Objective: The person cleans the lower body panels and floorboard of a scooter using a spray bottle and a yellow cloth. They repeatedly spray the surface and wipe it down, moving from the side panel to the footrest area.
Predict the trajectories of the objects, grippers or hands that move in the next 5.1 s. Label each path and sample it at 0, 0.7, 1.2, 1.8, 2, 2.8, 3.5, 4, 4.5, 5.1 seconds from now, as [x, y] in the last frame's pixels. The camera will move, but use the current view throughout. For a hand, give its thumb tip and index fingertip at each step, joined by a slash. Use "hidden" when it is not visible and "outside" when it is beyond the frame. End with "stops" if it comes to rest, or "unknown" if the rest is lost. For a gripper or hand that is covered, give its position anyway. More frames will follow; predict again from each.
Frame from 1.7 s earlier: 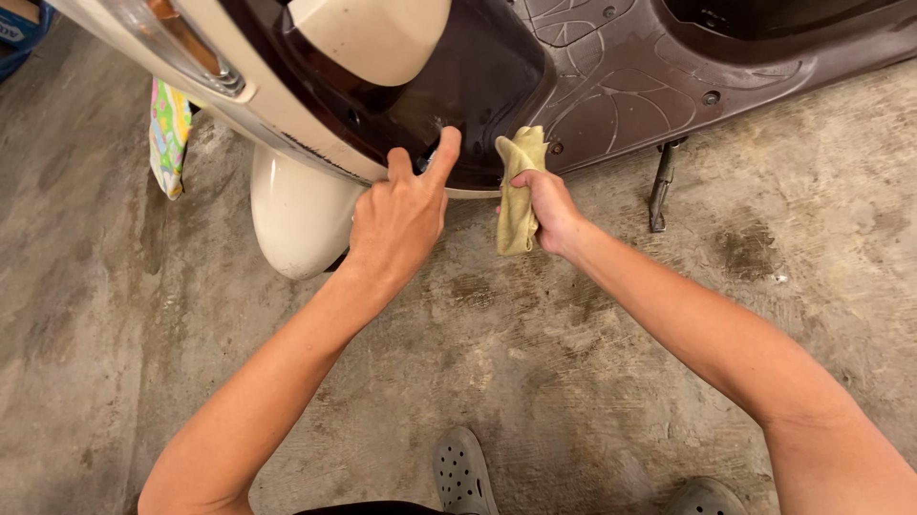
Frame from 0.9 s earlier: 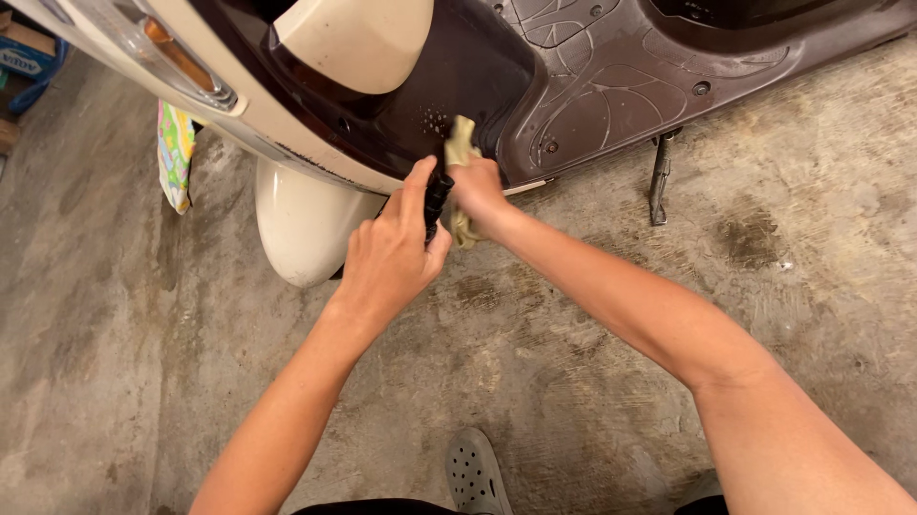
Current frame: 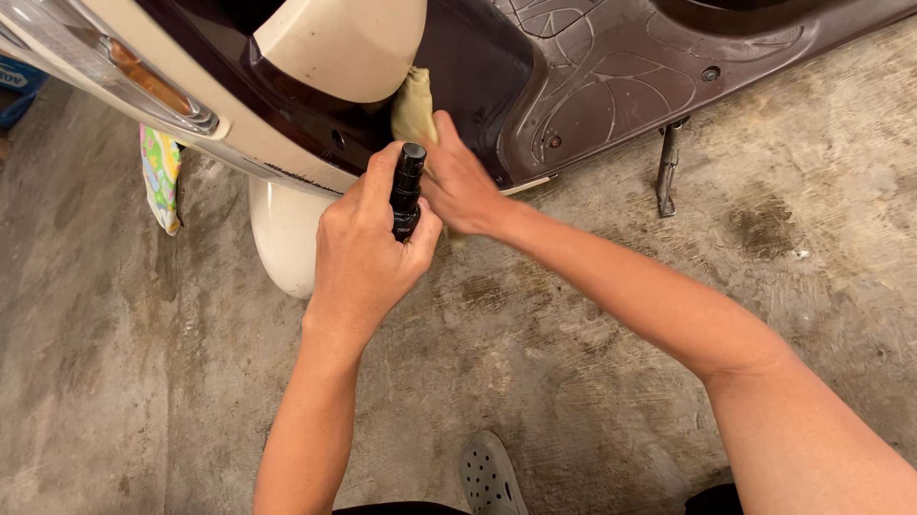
black spray bottle: [405, 195] [461, 174] [495, 155] [491, 175] [492, 171] [492, 171] [464, 181] [435, 202] [302, 262] [295, 287]
yellow cloth: [414, 114] [449, 99] [523, 121] [520, 105] [483, 74] [511, 62] [486, 166] [509, 220] [463, 233] [420, 244]
left hand: [420, 201]/[402, 142] [460, 197]/[458, 134] [489, 192]/[490, 128] [483, 203]/[483, 146] [482, 201]/[490, 143] [480, 210]/[484, 148] [468, 203]/[456, 142] [440, 222]/[429, 162] [321, 269]/[309, 231] [314, 304]/[285, 259]
right hand: [411, 171]/[412, 153] [439, 169]/[448, 140] [501, 126]/[510, 114] [499, 119]/[510, 96] [478, 126]/[485, 78] [512, 99]/[512, 65] [469, 228]/[463, 196] [517, 239]/[481, 216] [492, 265]/[437, 231] [433, 292]/[408, 233]

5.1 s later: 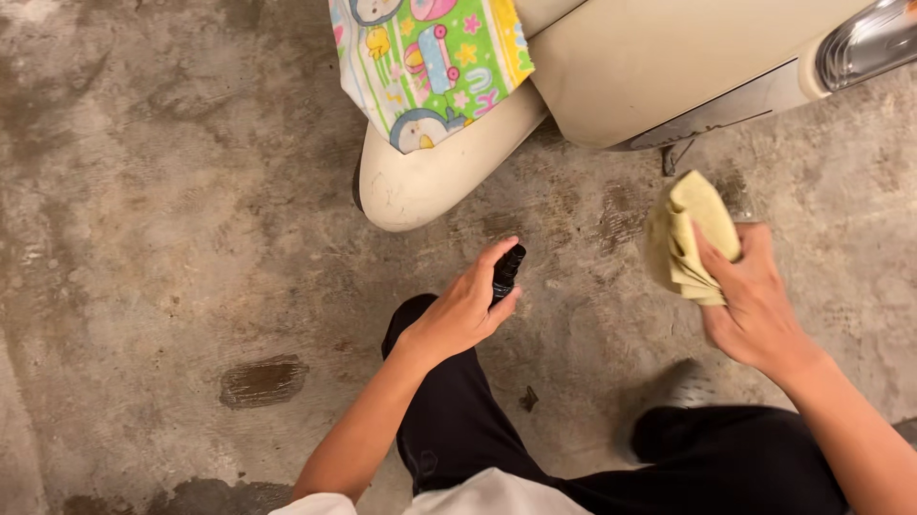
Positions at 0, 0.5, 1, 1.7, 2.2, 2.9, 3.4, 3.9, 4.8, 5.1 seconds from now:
black spray bottle: [506, 273] [476, 281] [386, 302] [342, 354] [374, 328] [375, 237] [362, 225] [376, 202] [408, 156] [402, 130]
yellow cloth: [692, 237] [623, 266] [526, 334] [468, 446] [477, 403] [442, 367] [426, 360] [437, 350] [490, 257] [522, 186]
left hand: [518, 291]/[511, 240] [502, 287]/[495, 260] [412, 319]/[405, 271] [373, 369]/[367, 333] [403, 329]/[395, 303] [387, 245]/[383, 212] [382, 231]/[373, 203] [393, 208]/[384, 175] [421, 162]/[418, 127] [416, 143]/[412, 95]
right hand: [702, 285]/[686, 226] [608, 285]/[603, 274] [506, 349]/[532, 329] [458, 452]/[477, 429] [473, 405]/[478, 376] [439, 373]/[433, 359] [424, 360]/[419, 347] [437, 347]/[430, 336] [503, 246]/[486, 232] [523, 186]/[519, 176]

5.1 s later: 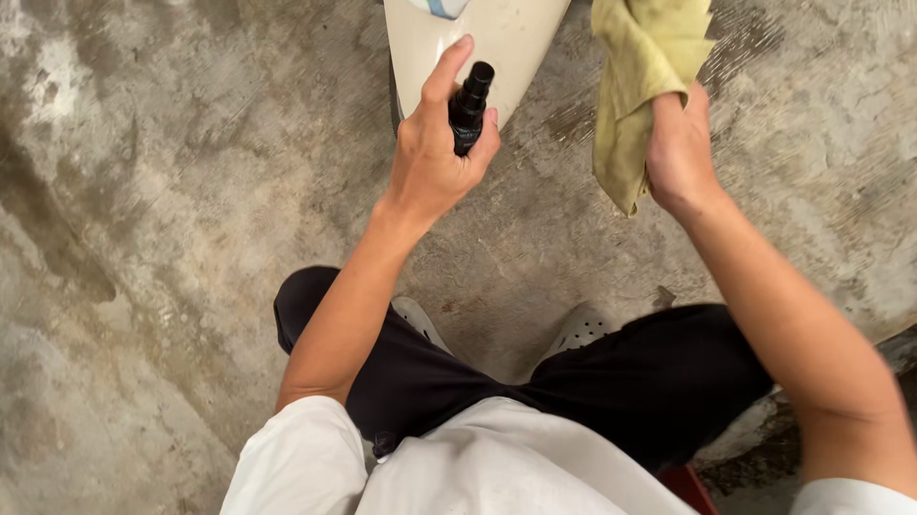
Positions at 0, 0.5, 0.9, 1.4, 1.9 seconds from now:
black spray bottle: [468, 110] [481, 112] [489, 124] [497, 123] [512, 124]
yellow cloth: [642, 79] [611, 20] [536, 37] [545, 24] outside
left hand: [490, 113]/[463, 54] [495, 118]/[500, 78] [499, 128]/[505, 86] [509, 128]/[512, 89] [521, 128]/[529, 91]
right hand: [649, 79]/[626, 64] [584, 40]/[610, 1] [515, 74]/[527, 19] [514, 59]/[526, 15] outside

